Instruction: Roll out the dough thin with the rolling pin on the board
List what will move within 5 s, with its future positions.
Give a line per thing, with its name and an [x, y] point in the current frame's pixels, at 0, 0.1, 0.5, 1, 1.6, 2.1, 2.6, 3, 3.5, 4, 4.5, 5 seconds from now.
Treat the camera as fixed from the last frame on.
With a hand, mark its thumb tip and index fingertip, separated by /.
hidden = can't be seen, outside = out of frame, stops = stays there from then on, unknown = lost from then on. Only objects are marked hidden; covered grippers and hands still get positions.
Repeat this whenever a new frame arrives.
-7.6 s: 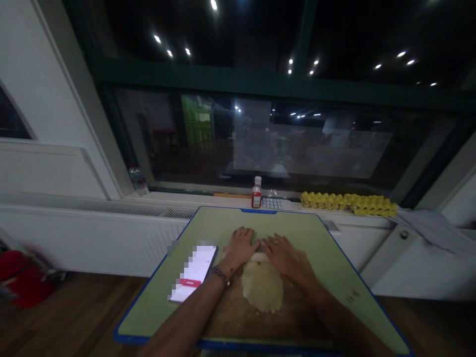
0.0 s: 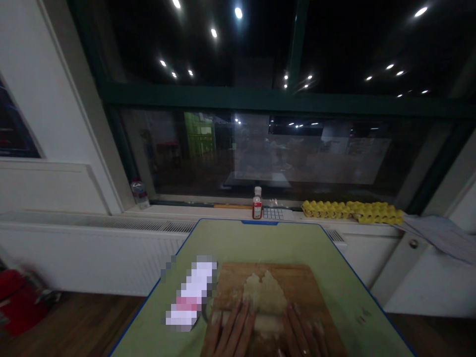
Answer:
wooden rolling pin: hidden [267, 315] [267, 311] [266, 310] [269, 328] [265, 298] [267, 323] [265, 293] [268, 323] [265, 293] [265, 293] [267, 311]

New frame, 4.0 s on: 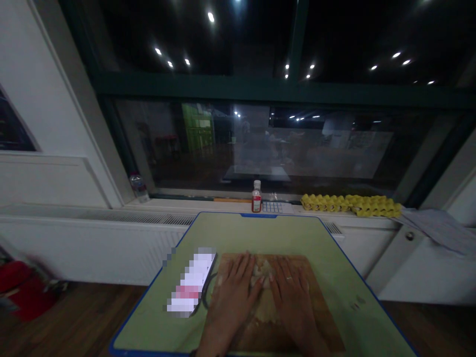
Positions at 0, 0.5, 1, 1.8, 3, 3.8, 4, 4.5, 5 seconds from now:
wooden rolling pin: [263, 282] [263, 281] [265, 298] [266, 289] [262, 272] [264, 281] stops
left hand: [260, 280]/[255, 258] [260, 285]/[255, 261] [258, 319]/[257, 284] [261, 288]/[258, 263] [260, 285]/[257, 259] [256, 306]/[257, 275] [250, 304]/[257, 276] [250, 308]/[259, 288] [248, 305]/[261, 288]
right hand: [274, 280]/[272, 262] [271, 282]/[273, 262] [270, 317]/[281, 289] [272, 323]/[277, 292] [272, 276]/[270, 260] [268, 302]/[273, 277] [275, 302]/[273, 277] stops

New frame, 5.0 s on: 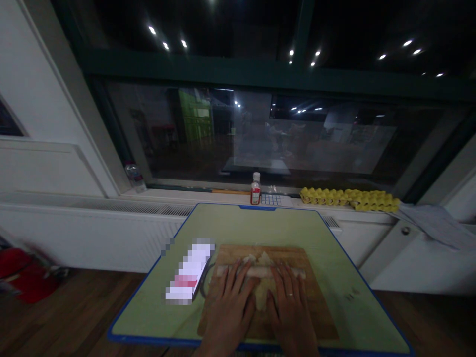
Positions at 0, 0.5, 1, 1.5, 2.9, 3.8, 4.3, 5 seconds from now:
left hand: [245, 295]/[258, 279] [245, 296]/[256, 275] [244, 294]/[257, 277] [244, 294]/[259, 279] [246, 294]/[258, 282] [245, 294]/[257, 279] [244, 295]/[257, 280] [252, 292]/[250, 270]
right hand: [271, 293]/[270, 269] [274, 294]/[265, 282] [274, 294]/[266, 282] [275, 294]/[266, 283] [275, 294]/[267, 283] [274, 295]/[267, 282] [275, 296]/[267, 284] [271, 292]/[271, 273]

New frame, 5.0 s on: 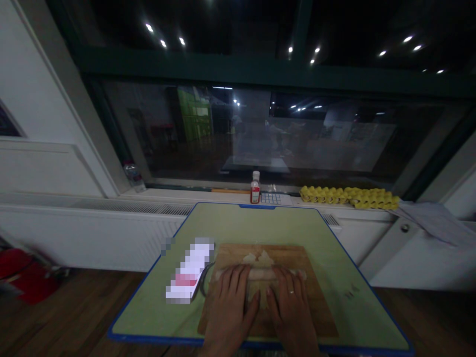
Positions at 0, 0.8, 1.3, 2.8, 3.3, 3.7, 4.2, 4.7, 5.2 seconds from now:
wooden rolling pin: [261, 274] [265, 285] [259, 285] [262, 310] [263, 308] [263, 296] [262, 284] [261, 277] [261, 265]
left hand: [252, 291]/[250, 269] [238, 327]/[241, 293] [229, 321]/[231, 287] [237, 334]/[236, 297] [248, 323]/[248, 288] [249, 306]/[252, 275] [249, 298]/[252, 268] [250, 286]/[253, 257] [250, 256]/[248, 240]
right hand: [271, 290]/[271, 271] [295, 324]/[294, 298] [298, 302]/[295, 274] [293, 323]/[290, 297] [289, 314]/[290, 286] [286, 296]/[283, 272] [286, 285]/[278, 266] [284, 276]/[275, 258] [279, 255]/[273, 246]

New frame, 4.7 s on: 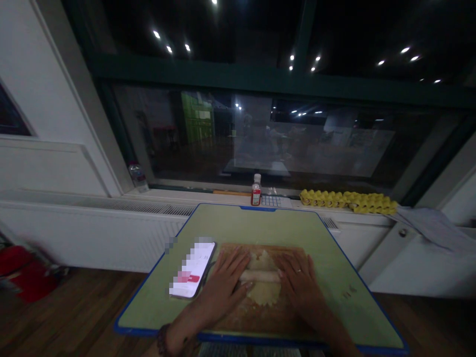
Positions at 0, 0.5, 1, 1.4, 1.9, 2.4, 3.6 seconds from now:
wooden rolling pin: [261, 277] [261, 265] [260, 256] [260, 251] [260, 252] [261, 262] [261, 280]
left hand: [250, 284]/[253, 257] [250, 256]/[249, 240] [250, 241]/[246, 232] [248, 232]/[245, 226] [248, 235]/[246, 231] [253, 252]/[251, 237] [252, 292]/[253, 267]
right hand: [283, 276]/[275, 258] [278, 255]/[273, 247] [276, 239]/[273, 235] [275, 235]/[272, 232] [275, 238]/[271, 234] [276, 251]/[272, 245] [285, 281]/[279, 267]

